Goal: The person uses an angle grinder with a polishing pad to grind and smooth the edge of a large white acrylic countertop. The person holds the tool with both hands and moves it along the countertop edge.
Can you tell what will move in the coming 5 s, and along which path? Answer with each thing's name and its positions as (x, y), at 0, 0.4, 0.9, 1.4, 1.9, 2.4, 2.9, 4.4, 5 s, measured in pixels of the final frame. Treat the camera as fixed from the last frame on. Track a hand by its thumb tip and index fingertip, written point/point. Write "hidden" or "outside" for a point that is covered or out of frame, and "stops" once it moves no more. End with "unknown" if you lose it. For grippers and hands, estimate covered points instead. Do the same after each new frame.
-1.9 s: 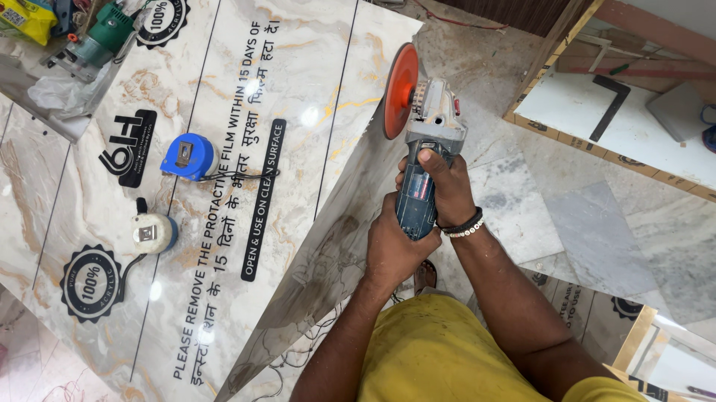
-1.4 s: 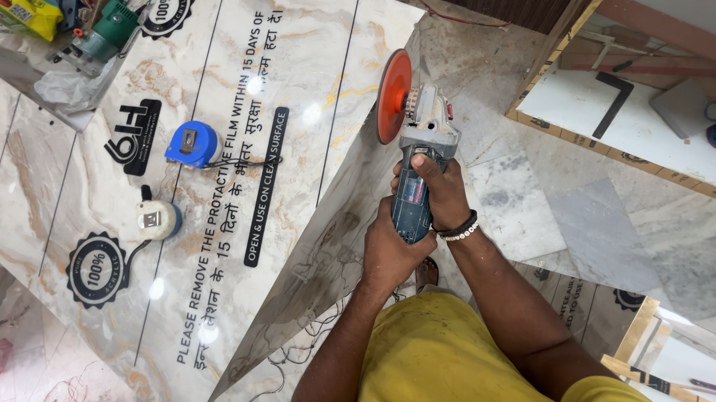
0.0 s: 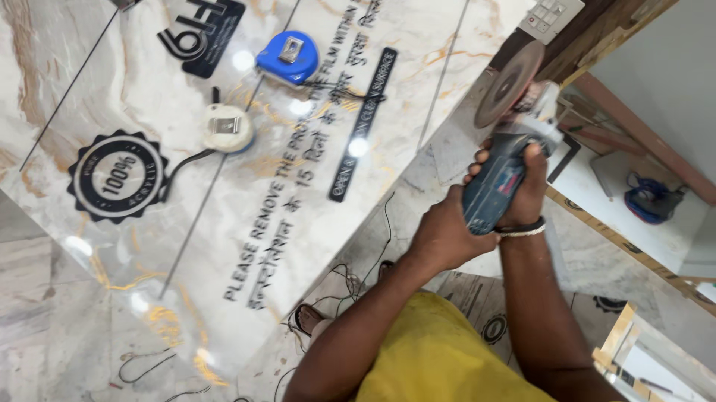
angle grinder with orange pad: (512, 142) (500, 137) (495, 139) (482, 152) (463, 172) (465, 209) (537, 190) (529, 117) (527, 110)
left hand: (499, 239)/(464, 198) (484, 239)/(455, 193) (480, 244)/(449, 198) (466, 256)/(439, 207) (454, 275)/(427, 223) (439, 316)/(418, 261) (509, 281)/(483, 234) (520, 178)/(494, 155) (525, 165)/(497, 145)
right hand: (537, 147)/(489, 144) (528, 141)/(482, 146) (521, 145)/(477, 147) (508, 158)/(464, 158) (482, 172)/(439, 170) (483, 224)/(447, 208) (553, 204)/(512, 184) (533, 130)/(507, 121) (534, 119)/(512, 111)

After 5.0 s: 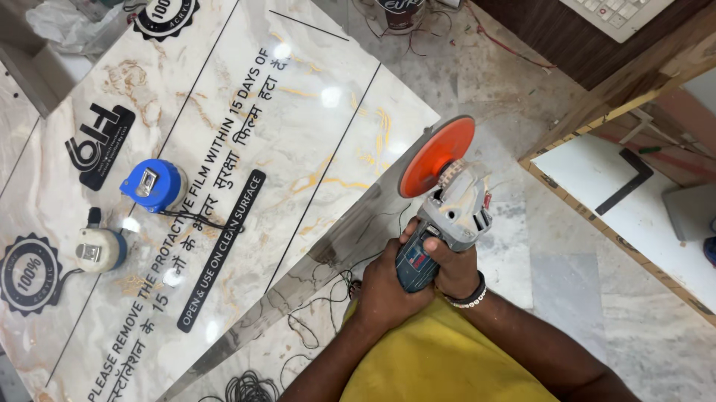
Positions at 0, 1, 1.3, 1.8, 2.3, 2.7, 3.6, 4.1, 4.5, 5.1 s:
angle grinder with orange pad: (441, 219) (444, 214) (443, 209) (449, 215) (429, 220) (435, 218) (441, 234) (453, 234) (440, 226) (417, 232)
left hand: (430, 282)/(408, 249) (432, 279)/(412, 244) (431, 278)/(411, 244) (430, 281)/(411, 245) (422, 286)/(399, 254) (424, 283)/(400, 250) (425, 297)/(404, 263) (432, 304)/(413, 266) (424, 299)/(405, 260) (407, 303)/(389, 268)
right hand: (429, 243)/(423, 218) (431, 232)/(427, 211) (430, 230)/(424, 209) (439, 237)/(429, 212) (418, 243)/(409, 220) (424, 244)/(414, 222) (431, 258)/(419, 233) (448, 256)/(430, 230) (435, 248)/(418, 224) (408, 256)/(395, 233)

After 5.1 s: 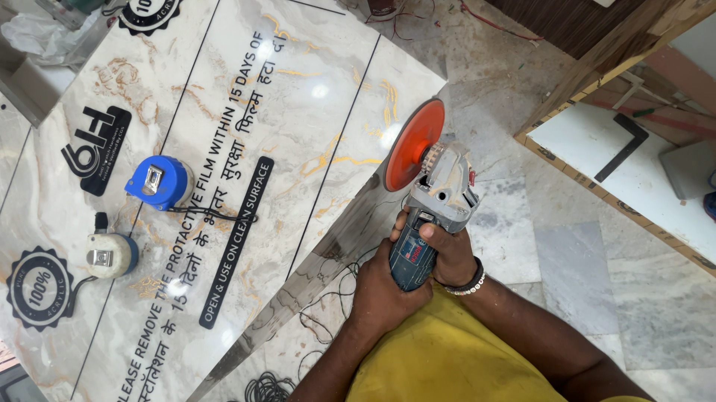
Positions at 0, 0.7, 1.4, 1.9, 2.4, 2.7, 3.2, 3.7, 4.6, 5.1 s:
angle grinder with orange pad: (431, 205) (420, 234) (444, 190) (437, 197) (423, 216) (423, 232) (462, 226) (435, 209) (408, 235) (407, 256)
left hand: (427, 278)/(404, 246) (420, 305)/(398, 270) (444, 268)/(419, 236) (439, 274)/(412, 242) (424, 291)/(399, 259) (422, 303)/(400, 271) (446, 298)/(424, 258) (430, 289)/(404, 254) (407, 311)/(384, 273) (408, 330)/(384, 292)
right hand: (425, 229)/(408, 209) (412, 259)/(400, 235) (443, 212)/(423, 193) (431, 220)/(414, 200) (414, 239)/(400, 218) (419, 257)/(403, 235) (461, 247)/(440, 222) (430, 236)/(412, 213) (400, 263)/(386, 237) (400, 283)/(387, 258)

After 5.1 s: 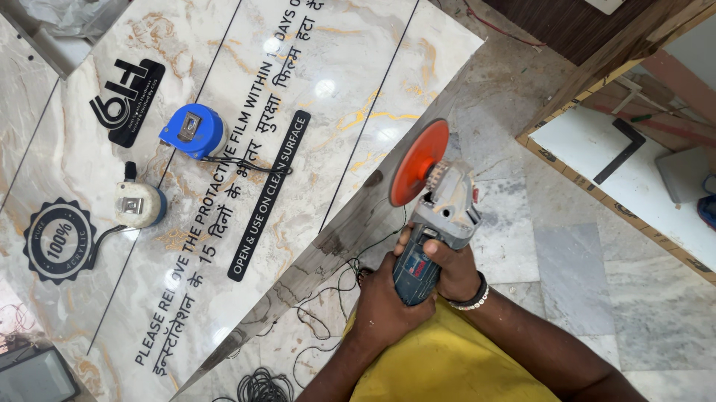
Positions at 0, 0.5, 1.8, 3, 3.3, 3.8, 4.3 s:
angle grinder with orange pad: (434, 221) (475, 181) (450, 182) (457, 174) (448, 182) (437, 197) (428, 210)
left hand: (433, 295)/(408, 259) (462, 258)/(437, 224) (448, 257)/(425, 226) (453, 257)/(427, 229) (449, 265)/(421, 236) (437, 276)/(410, 246) (428, 291)/(403, 256)
right hand: (429, 245)/(413, 225) (473, 201)/(450, 183) (444, 201)/(427, 184) (457, 196)/(434, 179) (447, 202)/(428, 188) (432, 218)/(415, 201) (421, 232)/(407, 212)

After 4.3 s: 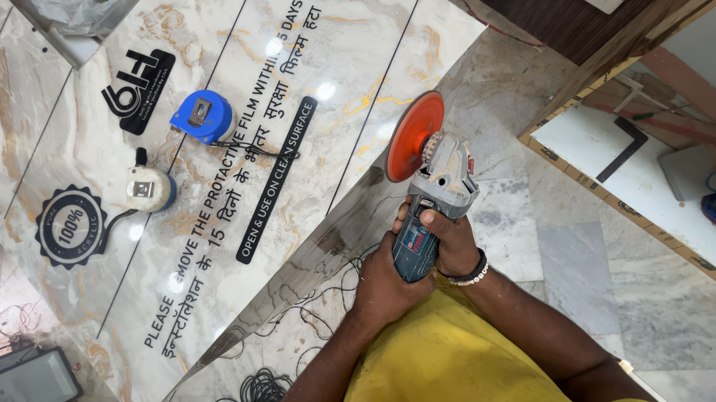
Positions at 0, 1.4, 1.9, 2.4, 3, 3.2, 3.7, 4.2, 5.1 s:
angle grinder with orange pad: (432, 195) (449, 162) (436, 179) (422, 199) (428, 221) (441, 203) (433, 185) (422, 199) (419, 228)
left hand: (433, 276)/(407, 243) (443, 245)/(418, 218) (432, 261)/(408, 230) (422, 278)/(397, 244) (422, 294)/(400, 260) (431, 280)/(409, 250) (433, 266)/(406, 236) (423, 278)/(398, 246) (417, 303)/(395, 270)
right hand: (425, 215)/(411, 198) (448, 180)/(428, 167) (434, 197)/(416, 182) (417, 218)/(402, 201) (421, 243)/(407, 219) (436, 226)/(420, 206) (430, 203)/(413, 187) (418, 217)/(404, 200) (412, 247)/(401, 226)

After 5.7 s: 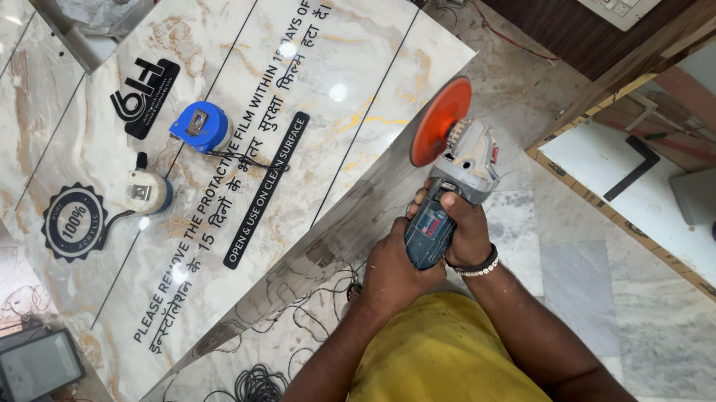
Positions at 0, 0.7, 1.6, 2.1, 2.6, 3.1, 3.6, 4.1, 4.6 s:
angle grinder with orange pad: (450, 182) (414, 210) (387, 243) (412, 224) (401, 222) (392, 231) (384, 245) (380, 263) (403, 225)
left hand: (442, 261)/(417, 230) (411, 286)/(385, 251) (385, 315)/(364, 279) (405, 298)/(383, 263) (400, 297)/(376, 262) (388, 306)/(366, 269) (380, 319)/(358, 282) (375, 331)/(355, 295) (400, 305)/(372, 268)
right hand: (448, 198)/(429, 185) (408, 225)/(396, 209) (376, 262)/(370, 240) (404, 242)/(392, 223) (394, 240)/(383, 221) (381, 252)/(372, 230) (371, 266)/(364, 244) (370, 285)/(362, 261) (399, 246)/(384, 227)

